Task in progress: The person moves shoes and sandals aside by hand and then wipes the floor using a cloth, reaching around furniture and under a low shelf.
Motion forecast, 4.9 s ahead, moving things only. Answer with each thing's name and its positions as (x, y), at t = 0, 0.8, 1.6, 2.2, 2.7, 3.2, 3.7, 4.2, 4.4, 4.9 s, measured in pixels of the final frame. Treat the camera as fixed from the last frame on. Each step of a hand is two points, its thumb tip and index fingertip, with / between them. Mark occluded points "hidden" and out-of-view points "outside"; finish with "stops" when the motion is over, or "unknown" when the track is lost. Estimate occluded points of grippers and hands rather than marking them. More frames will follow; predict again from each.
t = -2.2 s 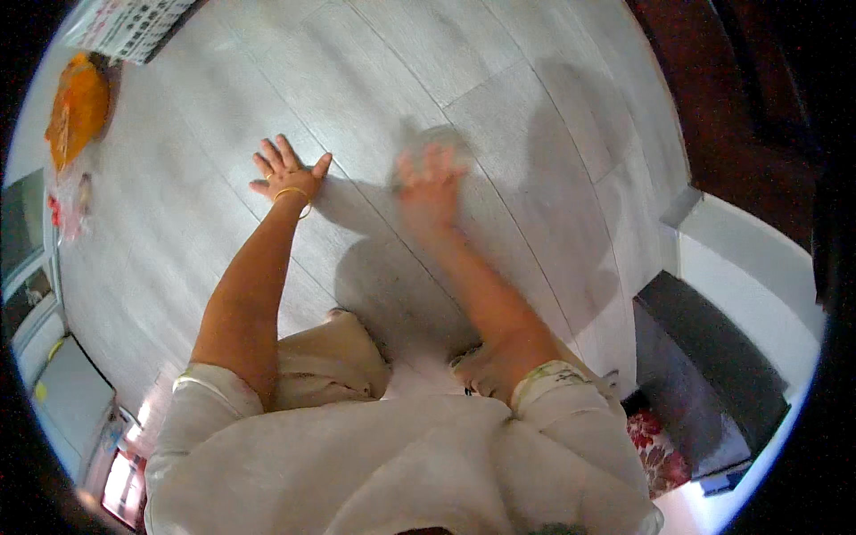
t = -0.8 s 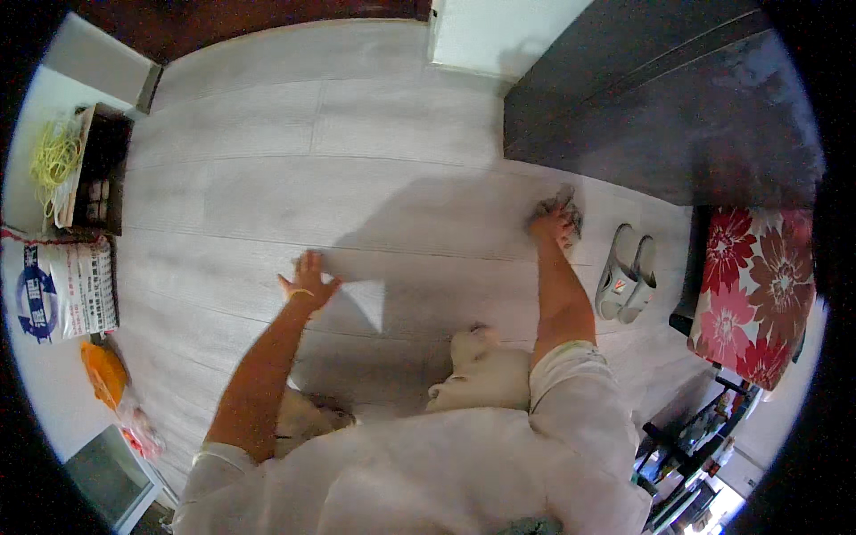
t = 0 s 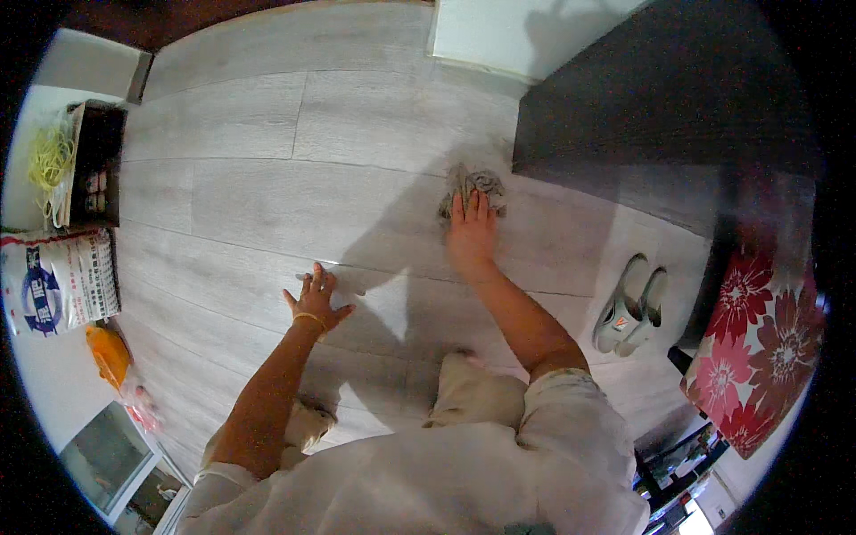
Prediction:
gray cleaning cloth: (473, 194) (436, 108) (393, 114) (453, 125) (476, 258) (488, 280) (485, 216) (665, 255) (663, 266) (674, 295)
pair of gray slide sandals: (630, 306) (630, 306) (630, 306) (630, 306) (630, 306) (630, 306) (630, 306) (630, 306) (630, 306) (614, 335)
right hand: (457, 209)/(466, 178) (413, 122)/(426, 96) (385, 132)/(380, 109) (437, 148)/(446, 114) (460, 284)/(458, 247) (481, 307)/(469, 275) (474, 246)/(471, 210) (648, 249)/(662, 235) (646, 265)/(661, 253) (668, 275)/(676, 272)

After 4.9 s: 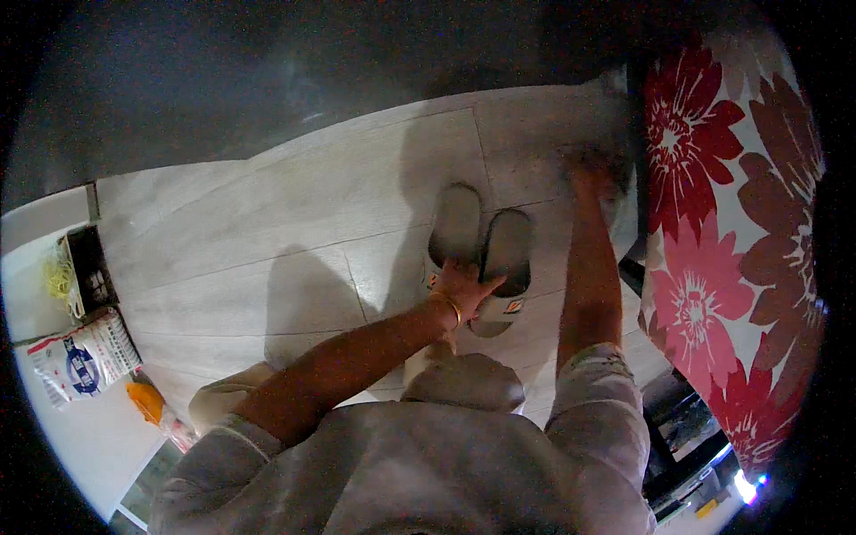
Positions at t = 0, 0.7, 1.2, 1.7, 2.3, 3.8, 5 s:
gray cleaning cloth: (594, 174) (418, 163) (494, 122) (345, 252) (367, 229) (261, 236) (299, 219)
pair of gray slide sandals: (479, 261) (286, 293) (273, 322) (275, 320) (280, 314) (278, 322) (278, 311)
left hand: (470, 310)/(494, 274) (294, 327)/(292, 318) (295, 339)/(283, 320) (296, 333)/(287, 327) (299, 327)/(292, 322) (299, 327)/(291, 324) (296, 323)/(288, 317)
right hand: (565, 152)/(583, 143) (401, 187)/(406, 164) (476, 134)/(484, 113) (356, 274)/(338, 253) (364, 242)/(360, 218) (275, 239)/(266, 225) (307, 256)/(295, 232)

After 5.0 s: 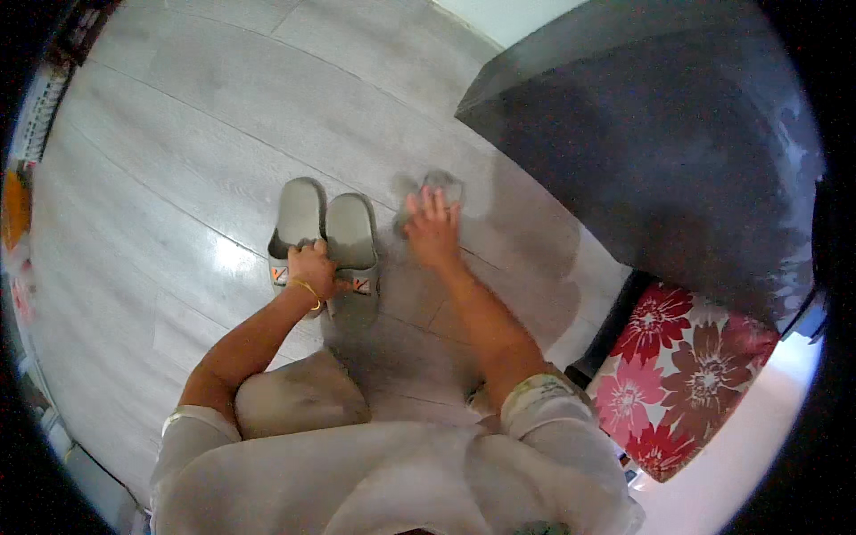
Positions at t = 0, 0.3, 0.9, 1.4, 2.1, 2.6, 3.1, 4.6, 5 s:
gray cleaning cloth: (429, 199) (414, 170) (456, 64) (431, 214) (499, 218) (581, 305) (597, 272) (585, 261) (544, 287)
pair of gray slide sandals: (325, 254) (290, 261) (296, 265) (294, 259) (389, 225) (488, 233) (491, 231) (473, 230) (467, 221)
left hand: (351, 283)/(330, 267) (316, 286)/(297, 276) (319, 284)/(298, 273) (316, 281)/(287, 267) (387, 263)/(376, 231) (484, 255)/(476, 235) (492, 249)/(478, 232) (470, 244)/(456, 223) (470, 240)/(458, 219)
right hand: (403, 231)/(411, 204) (413, 184)/(411, 164) (441, 74)/(451, 64) (437, 239)/(427, 219) (489, 241)/(489, 222) (567, 301)/(584, 295) (593, 268)/(604, 264) (584, 248)/(592, 243) (532, 291)/(543, 281)

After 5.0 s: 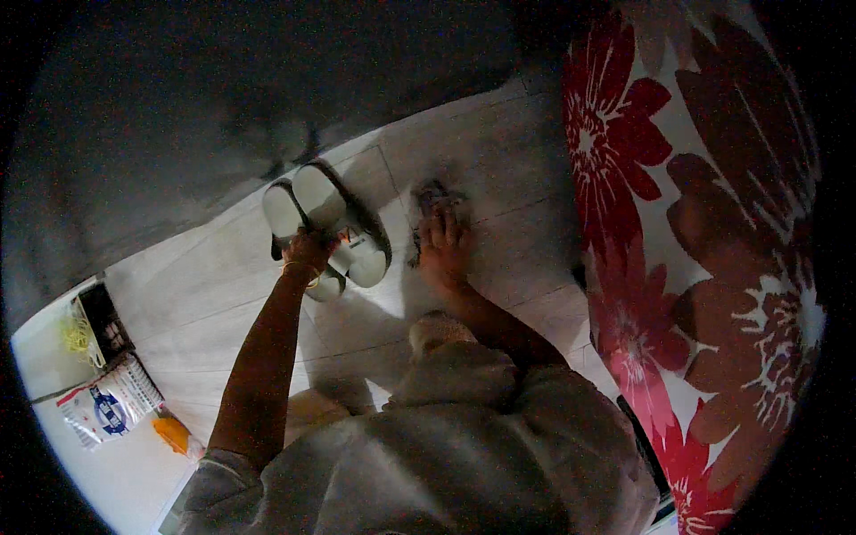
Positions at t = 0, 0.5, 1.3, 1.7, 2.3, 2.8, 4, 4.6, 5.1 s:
gray cleaning cloth: (439, 213) (529, 186) (503, 178) (518, 278) (533, 270) (545, 262) (531, 288) (501, 254) (356, 287)
pair of gray slide sandals: (325, 229) (314, 234) (338, 222) (354, 212) (353, 215) (337, 220) (358, 220) stops
left hand: (336, 241)/(322, 232) (316, 255)/(306, 244) (346, 237)/(330, 229) (369, 224)/(350, 221) (351, 236)/(346, 223) (323, 240)/(321, 227) (365, 232)/(357, 222) (313, 247)/(306, 222) (277, 377)/(269, 373)
right hand: (426, 232)/(427, 211) (516, 191)/(525, 177) (490, 195)/(497, 177) (498, 292)/(513, 270) (544, 210)/(554, 195) (526, 255)/(542, 241) (513, 292)/(523, 272) (500, 278)/(488, 253) (377, 292)/(362, 293)

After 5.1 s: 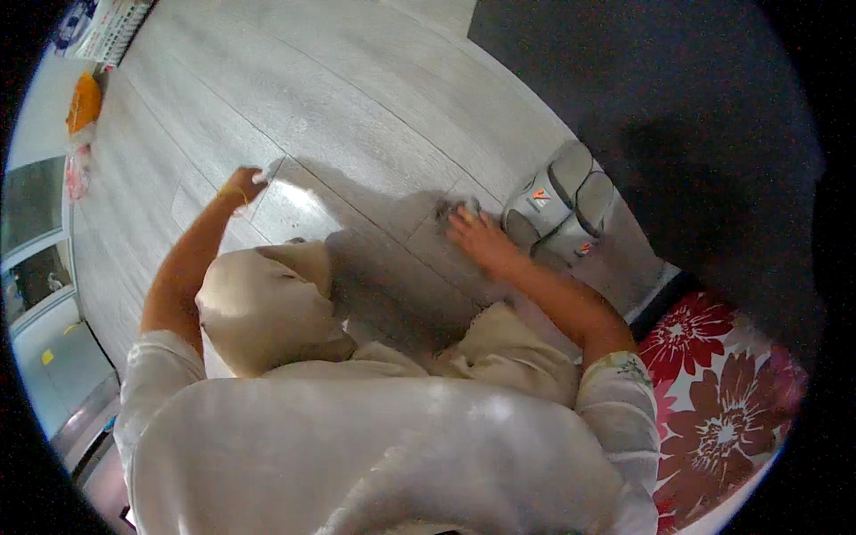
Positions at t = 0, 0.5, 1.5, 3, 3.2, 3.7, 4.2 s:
gray cleaning cloth: (463, 218) (477, 224) (467, 139) (348, 190) (374, 162) (333, 191) (398, 181)
left hand: (269, 179)/(262, 165) (263, 141)/(241, 136) (244, 134)/(220, 146) (249, 139)/(226, 148) (250, 138)/(227, 149) (251, 145)/(229, 154) (232, 141)/(213, 150)
right hand: (475, 242)/(459, 227) (461, 238)/(473, 212) (433, 148)/(447, 129) (346, 200)/(335, 194) (372, 170)/(360, 156) (329, 216)/(324, 201) (368, 194)/(389, 171)

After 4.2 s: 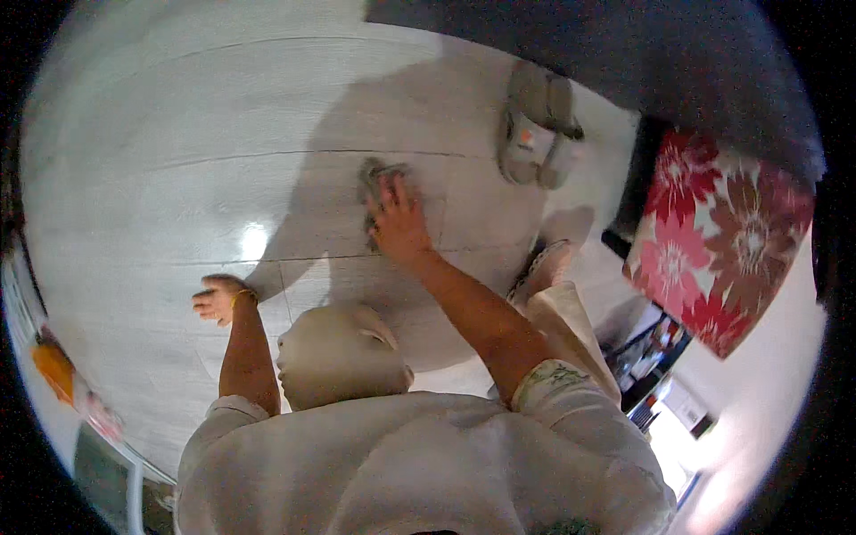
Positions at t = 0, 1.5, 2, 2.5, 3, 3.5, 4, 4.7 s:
gray cleaning cloth: (388, 195) (568, 240) (563, 242) (577, 234) (581, 298) (574, 284) (554, 338) (565, 328)
left hand: (202, 282)/(192, 303) (657, 289)/(684, 265) (684, 358)/(699, 353) (694, 297)/(710, 284) (692, 286)/(705, 271) (690, 294)/(700, 283) (691, 289)/(703, 288) (704, 291)/(711, 282)
right hand: (371, 226)/(373, 193) (554, 249)/(564, 235) (557, 247)/(564, 234) (574, 239)/(576, 228) (578, 292)/(584, 289) (563, 293)/(570, 285) (553, 336)/(552, 337) (558, 323)/(564, 328)

